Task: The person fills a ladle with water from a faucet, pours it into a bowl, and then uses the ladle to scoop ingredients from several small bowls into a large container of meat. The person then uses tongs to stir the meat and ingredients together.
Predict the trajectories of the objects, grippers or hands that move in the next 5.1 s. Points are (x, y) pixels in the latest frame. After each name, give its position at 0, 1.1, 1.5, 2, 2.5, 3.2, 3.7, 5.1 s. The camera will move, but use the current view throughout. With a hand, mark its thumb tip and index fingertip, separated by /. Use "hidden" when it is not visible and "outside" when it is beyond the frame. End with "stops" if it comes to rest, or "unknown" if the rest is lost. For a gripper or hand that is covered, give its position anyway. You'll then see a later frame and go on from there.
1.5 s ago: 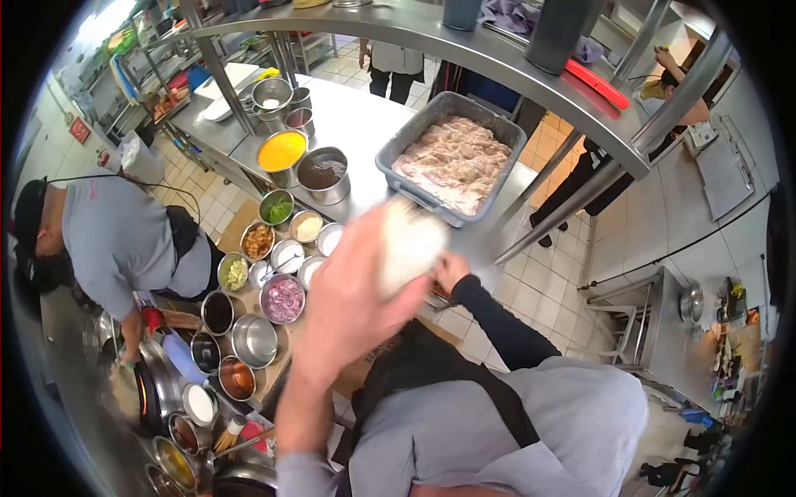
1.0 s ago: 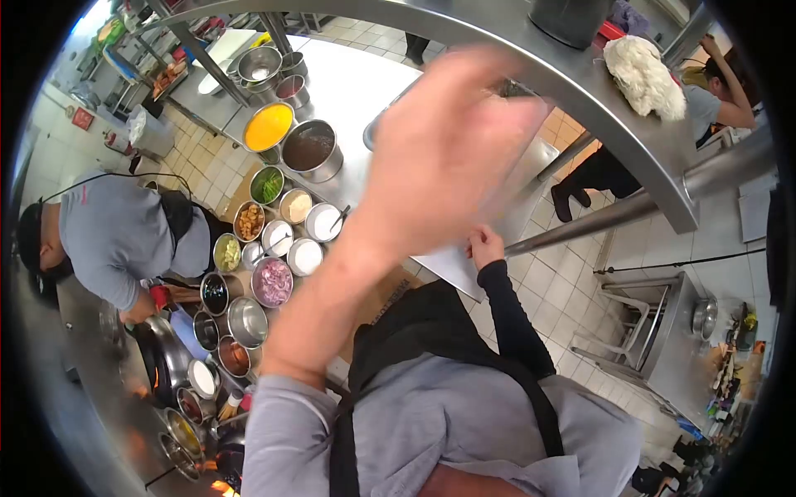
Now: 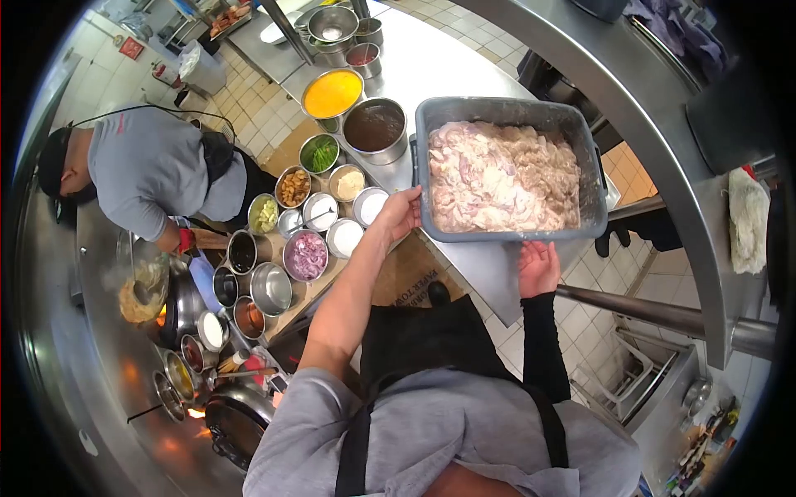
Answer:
gray tub of raw meat: (510, 170) (496, 159) (507, 165) (516, 154) (488, 184) hidden hidden hidden
steel pot of dark sauce: (376, 130) (400, 86) (407, 83) stops
steel ladle with wooden handle: hidden hidden hidden hidden hidden (234, 383) (220, 422) outside
left hand: (420, 187)/(432, 195) (391, 96)/(392, 91) (386, 131)/(390, 142) (404, 140)/(404, 146) (312, 321)/(332, 318) (322, 459)/(332, 451) (292, 451)/(297, 444) outside
right hand: (552, 244)/(538, 242) (515, 254)/(508, 250) (506, 251)/(502, 242) (482, 250)/(469, 241) (411, 254)/(397, 263) (266, 368)/(275, 363) (271, 427)/(272, 424) outside

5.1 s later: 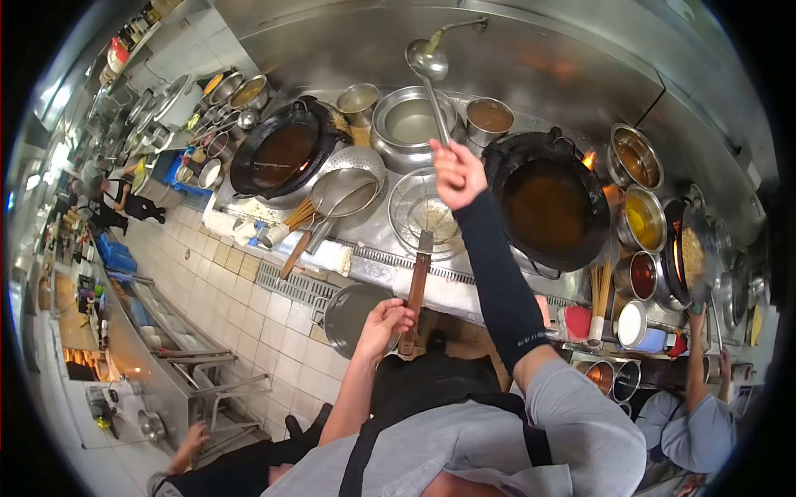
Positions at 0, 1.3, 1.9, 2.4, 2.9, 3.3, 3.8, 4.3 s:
steel ladle with wooden handle: (437, 109) (433, 128) (428, 125) (428, 124) (432, 125) (463, 194) (458, 312) (485, 395)
left hand: (400, 308)/(402, 302) (390, 301)/(393, 297) (387, 299)/(391, 296) (389, 296)/(393, 294) (405, 252)/(409, 252) (459, 197)/(471, 205) (441, 310)/(444, 314) (453, 412)/(459, 408)
right hand: (453, 142)/(439, 144) (437, 138)/(443, 144) (433, 133)/(437, 140) (434, 133)/(441, 138) (446, 147)/(449, 156) (473, 243)/(472, 252) (439, 378)/(430, 382) (513, 439)/(511, 437)

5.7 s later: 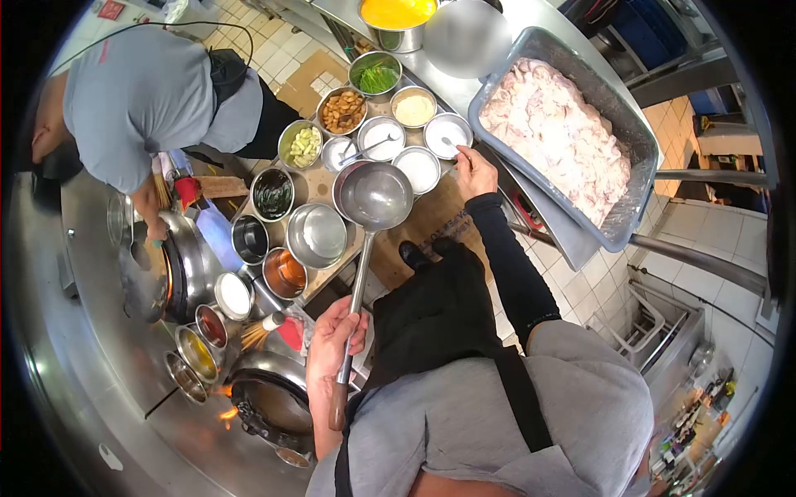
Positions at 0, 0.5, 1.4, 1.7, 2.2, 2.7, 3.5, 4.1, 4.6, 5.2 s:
steel ladle with wooden handle: (363, 267) (366, 257) (374, 251) (378, 250) (365, 269) (357, 280) (385, 277) (402, 300) (408, 350) (392, 386)
small metal spoon: (453, 145) (453, 148) (478, 162) (459, 163) (437, 179) (433, 182) (401, 204) (418, 232) (426, 249) (461, 259)
left hand: (356, 316)/(362, 300) (355, 303)/(362, 286) (367, 292)/(371, 279) (373, 286)/(379, 279) (363, 306)/(370, 296) (360, 315)/(364, 306) (390, 313)/(393, 303) (413, 334)/(411, 321) (418, 364)/(420, 353) (405, 402)/(408, 397)
right hand: (462, 156)/(462, 149) (471, 152)/(465, 149) (499, 167)/(493, 162) (484, 179)/(478, 170) (456, 179)/(453, 175) (462, 175)/(454, 174) (427, 194)/(420, 190) (441, 214)/(436, 210) (445, 224)/(440, 227) (423, 263)/(426, 260)

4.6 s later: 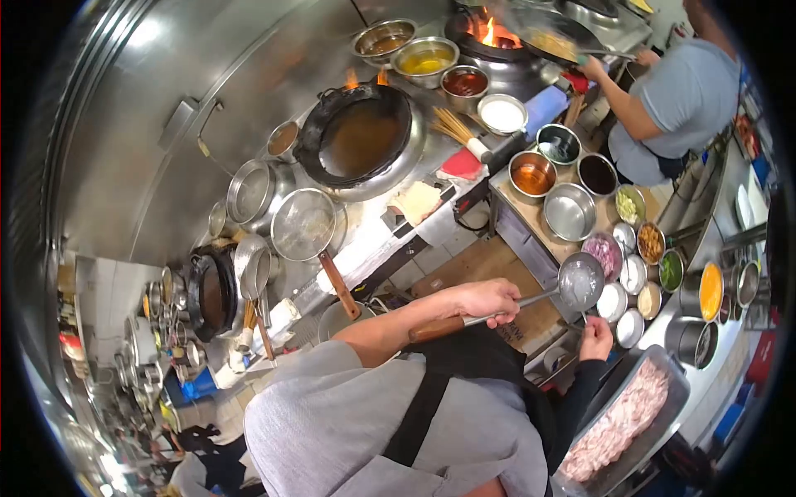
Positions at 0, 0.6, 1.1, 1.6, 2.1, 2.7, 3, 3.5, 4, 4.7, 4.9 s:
steel ladle with wooden handle: (529, 301) (494, 286) (548, 309) (607, 389) (624, 399) (629, 396) (621, 405) (617, 408) (626, 400) (618, 412) (616, 412)
small metal spoon: (582, 313) (593, 340) (604, 367) (619, 448) (630, 446) (637, 433) (623, 448) (621, 443) (628, 445) (617, 454) (614, 455)
left hand: (515, 311)/(518, 311) (474, 297)/(474, 299) (530, 327)/(536, 326) (610, 406)/(609, 401) (626, 418)/(624, 417) (630, 418)/(628, 417) (623, 425)/(621, 424) (618, 428)/(616, 427) (626, 420)/(623, 420) (617, 431)/(615, 431) (616, 432)/(614, 431)
right hand: (588, 328)/(586, 324) (572, 311)/(572, 313) (601, 387)/(600, 386) (611, 460)/(609, 458) (621, 460)/(621, 457) (628, 453)/(628, 450) (615, 464)/(615, 462) (612, 461)/(612, 459) (620, 462)/(620, 460) (611, 465)/(608, 464) (611, 467)/(608, 467)

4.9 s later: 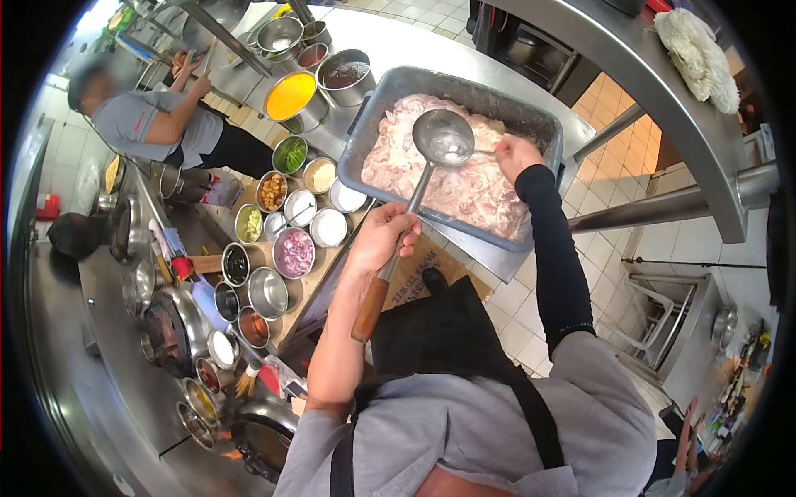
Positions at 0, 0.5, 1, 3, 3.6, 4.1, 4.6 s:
steel ladle with wooden handle: (418, 194) (413, 180) (373, 172) (375, 461) stops
small metal spoon: (480, 152) (474, 122) hidden hidden (335, 386) hidden hidden
white towel: hidden hidden hidden (335, 386) (323, 392) (321, 396) (323, 400)
left hand: (414, 216)/(418, 214) (407, 218)/(405, 208) (358, 246)/(346, 224) (337, 392)/(345, 387) (326, 399)/(330, 395) (331, 394)/(330, 389) (340, 388)/(336, 389)
right hand: (497, 146)/(500, 148) (496, 135)/(498, 134) (503, 130)/(506, 121) (337, 391)/(339, 391) (337, 387)/(339, 385) (334, 397)/(339, 392) (294, 410)/(296, 406)

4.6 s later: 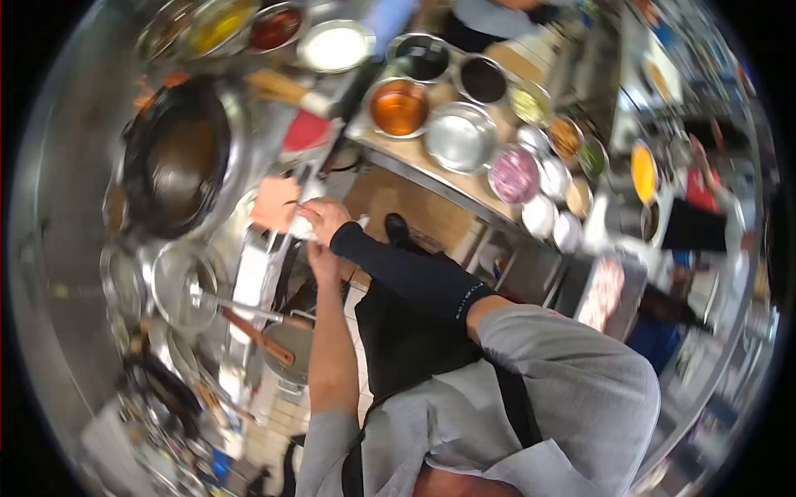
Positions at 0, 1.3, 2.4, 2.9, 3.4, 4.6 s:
gray tub of raw meat: (603, 294) (603, 294) (603, 294) (603, 294) (603, 294) (594, 320)
steel ladle with wooden handle: (243, 307) (181, 299) (244, 309) (244, 309) hidden hidden
white towel: (306, 221) hidden hidden (335, 224) (335, 224) hidden
metal tongs: hidden hidden hidden (405, 328) (625, 333) (589, 344)
left hand: (332, 238)/(327, 232) (332, 378)/(329, 376) (288, 328)/(292, 321) (386, 383)/(381, 386) (564, 332)/(571, 318) (630, 263)/(632, 255)
right hand: (303, 211)/(305, 209) (207, 327)/(213, 328) (292, 306)/(291, 293) (409, 350)/(408, 363) (610, 360)/(591, 354) (582, 352)/(572, 361)

